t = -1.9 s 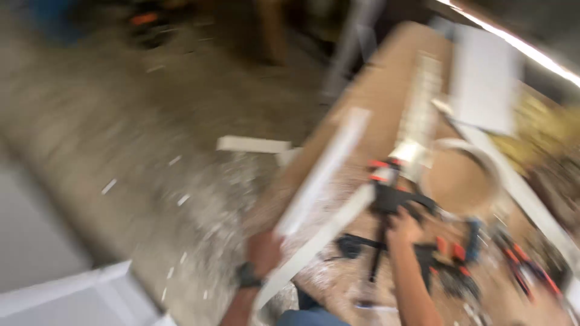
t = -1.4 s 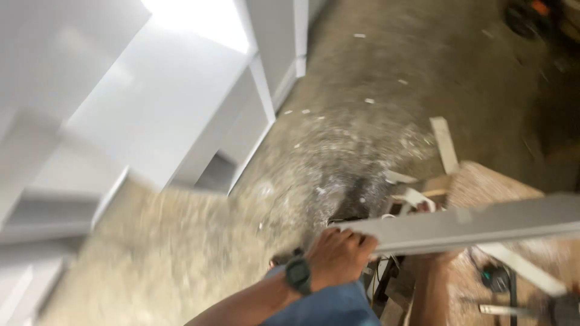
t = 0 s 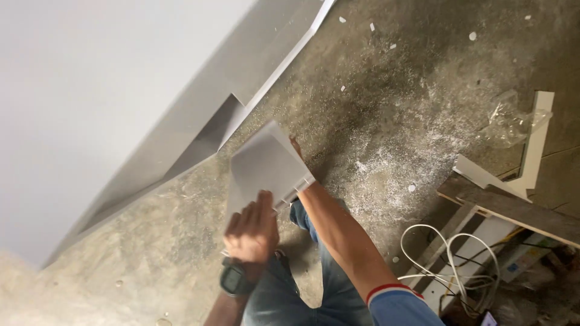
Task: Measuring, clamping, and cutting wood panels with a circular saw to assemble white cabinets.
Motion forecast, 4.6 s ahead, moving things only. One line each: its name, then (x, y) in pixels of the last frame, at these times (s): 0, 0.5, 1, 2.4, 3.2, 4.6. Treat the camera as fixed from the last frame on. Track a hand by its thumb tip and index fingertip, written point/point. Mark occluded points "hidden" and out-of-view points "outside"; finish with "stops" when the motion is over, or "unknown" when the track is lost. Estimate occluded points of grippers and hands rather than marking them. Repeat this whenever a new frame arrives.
white rectangular hollow-core panel: (267, 170) (228, 145) (229, 153) (237, 147) (233, 150) (236, 143)
left hand: (265, 203)/(264, 193) (228, 164)/(217, 164) (225, 160)/(226, 142) (215, 151)/(219, 150) (206, 176)/(208, 162) (216, 165)/(223, 159)
right hand: (283, 143)/(266, 142) (260, 135)/(248, 130) (244, 148)/(236, 141) (240, 142)/(254, 117) (230, 150)/(253, 127) (260, 131)/(260, 117)

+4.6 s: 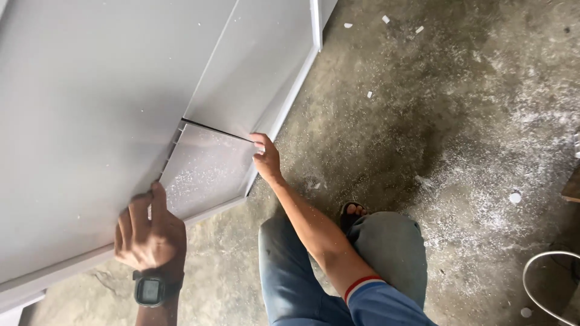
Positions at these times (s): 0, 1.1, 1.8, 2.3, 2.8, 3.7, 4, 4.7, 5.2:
white rectangular hollow-core panel: (207, 169) (202, 169) (203, 168) (203, 169) (202, 169) (219, 154) (226, 165) (227, 214) (254, 207)
left hand: (145, 198)/(156, 187) (145, 186)/(153, 186) (148, 188)/(157, 188) (152, 181)/(159, 183) (151, 189)/(160, 183) (172, 167)/(180, 173) (197, 178)/(191, 176) (144, 320)/(138, 321) (201, 293)/(178, 289)
right hand: (256, 153)/(251, 136) (248, 157)/(246, 141) (253, 158)/(245, 140) (251, 157)/(245, 140) (260, 156)/(246, 137) (271, 149)/(253, 137) (258, 148)/(261, 134) (329, 140)/(309, 139) (340, 125)/(315, 106)

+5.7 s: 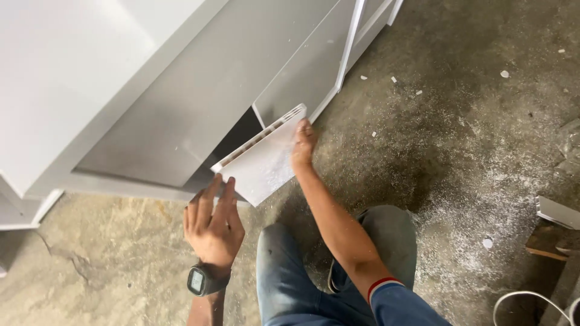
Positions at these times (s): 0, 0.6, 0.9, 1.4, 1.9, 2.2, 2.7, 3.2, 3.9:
white rectangular hollow-core panel: (263, 158) (245, 155) (244, 153) (237, 158) (245, 159) (268, 168) (303, 168) (361, 215) hidden
left hand: (227, 196)/(230, 180) (209, 160)/(209, 161) (203, 158)/(204, 164) (205, 170)/(207, 168) (212, 160)/(208, 174) (255, 186)/(242, 172) unknown
right hand: (302, 121)/(301, 134) (262, 123)/(264, 123) (255, 141)/(268, 131) (237, 168)/(256, 164) (256, 162)/(272, 153) (289, 138)/(285, 123) (332, 135)/(318, 134) (402, 283)/(392, 273) unknown

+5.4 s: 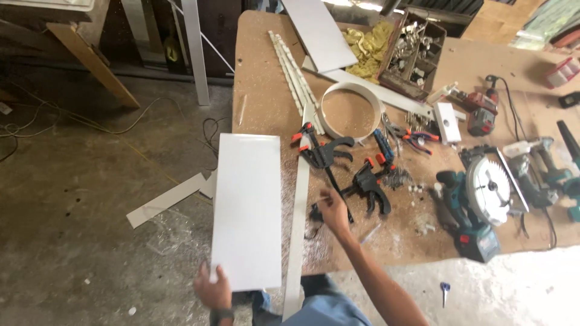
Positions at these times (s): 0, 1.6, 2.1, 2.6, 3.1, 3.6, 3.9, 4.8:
white rectangular hollow-core panel: (247, 211) hidden (251, 201) (248, 210) (249, 210) (249, 207) (243, 207) (235, 207)
flat white straightedge strip: (300, 210) (300, 210) (300, 210) (300, 210) (299, 214) (304, 191) (306, 186) (306, 186)
right hand: (321, 200)/(322, 189) (297, 113)/(304, 109) (269, 185)/(270, 163) (266, 282)/(269, 241) (284, 283)/(286, 244) (298, 249)/(300, 218) (272, 243)/(282, 219) (212, 251)/(242, 232)

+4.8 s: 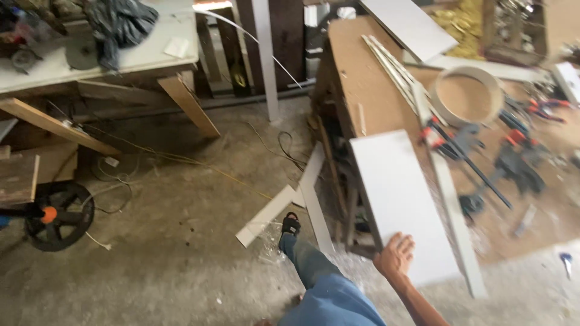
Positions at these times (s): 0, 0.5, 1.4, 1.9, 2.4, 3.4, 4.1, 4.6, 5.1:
white rectangular hollow-core panel: (403, 208) (387, 188) stops
long flexible white edge trim: (240, 29) (240, 29) (181, 15) outside outside outside outside (185, 26) (191, 123)
black plastic bag: (120, 25) (120, 25) (116, 21) (80, 2) (90, 17) outside outside outside hidden
right hand: (375, 254)/(400, 232) (300, 142)/(314, 118) (175, 23)/(174, 13) (170, 4)/(171, 3) outside outside outside (235, 47)/(243, 58) (231, 176)/(230, 188)

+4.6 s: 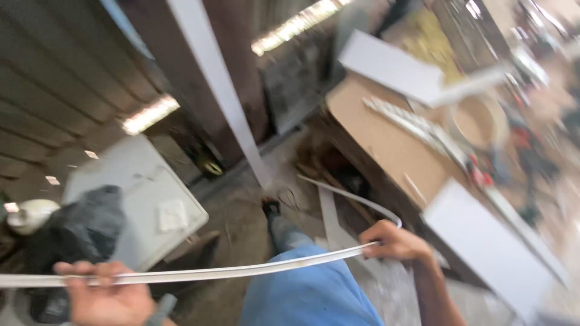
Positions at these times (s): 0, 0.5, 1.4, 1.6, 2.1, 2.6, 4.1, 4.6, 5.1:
white rectangular hollow-core panel: (489, 249) (489, 249) (489, 249) (489, 249) (489, 249) (482, 249) (459, 235) stops
long flexible white edge trim: (290, 264) outside outside outside (497, 302) (563, 257) outside (553, 94) (524, 73)
left hand: (76, 279)/(71, 276) (142, 255)/(143, 246) (423, 278)/(419, 269) (457, 263)/(456, 261) (444, 241)/(434, 246) (469, 269)/(446, 261) outside unknown
right hand: (363, 254)/(370, 255) outside outside outside outside outside unknown

